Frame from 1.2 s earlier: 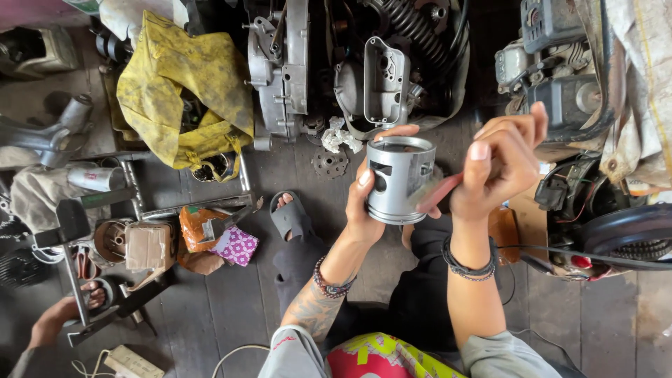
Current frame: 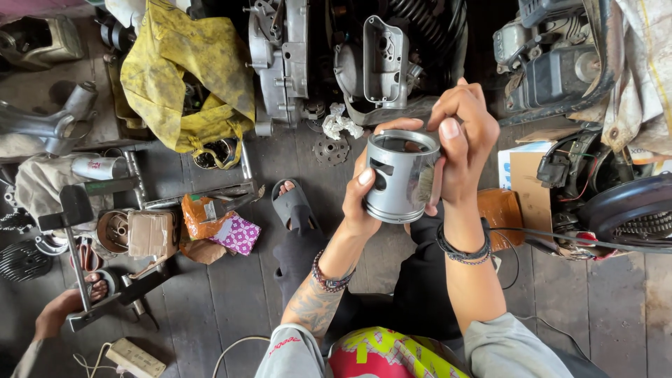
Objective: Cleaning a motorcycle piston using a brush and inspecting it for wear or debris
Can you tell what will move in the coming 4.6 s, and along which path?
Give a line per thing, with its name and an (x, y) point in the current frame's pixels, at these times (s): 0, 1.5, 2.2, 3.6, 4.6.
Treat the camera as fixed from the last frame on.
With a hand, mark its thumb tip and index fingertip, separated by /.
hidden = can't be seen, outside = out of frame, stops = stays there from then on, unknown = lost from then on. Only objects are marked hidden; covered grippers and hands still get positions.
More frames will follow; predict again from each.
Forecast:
silver metal piston: (401, 176) (410, 180) (405, 193) (397, 190) (395, 190)
red-handled wire brush: (433, 181) (459, 188) (450, 193) (445, 202) (442, 193)
left hand: (370, 180)/(418, 125) (382, 183)/(410, 123) (385, 199)/(424, 151) (368, 190)/(420, 149) (363, 186)/(418, 150)
right hand: (449, 122)/(432, 133) (475, 124)/(469, 140) (470, 129)/(467, 144) (452, 126)/(452, 150) (447, 121)/(450, 146)

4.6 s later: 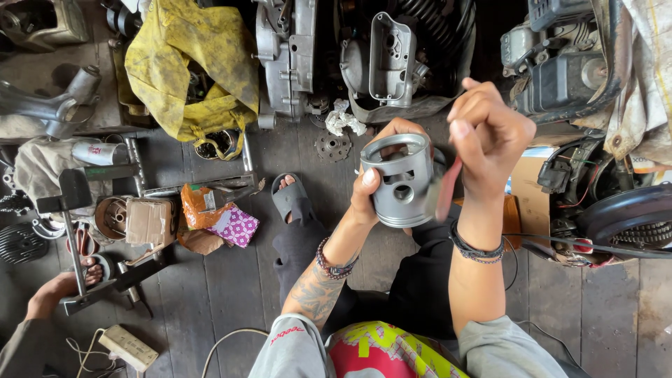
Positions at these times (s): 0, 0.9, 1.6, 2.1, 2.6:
red-handled wire brush: (447, 186) (450, 158) (451, 165) (448, 189) (450, 161)
left hand: (368, 173)/(426, 141) (379, 181)/(424, 144) (379, 182)/(426, 144) (373, 184)/(427, 147) (380, 182)/(424, 143)
right hand: (456, 113)/(457, 139) (463, 99)/(463, 131) (464, 103)/(462, 134) (456, 115)/(457, 142) (466, 106)/(465, 130)

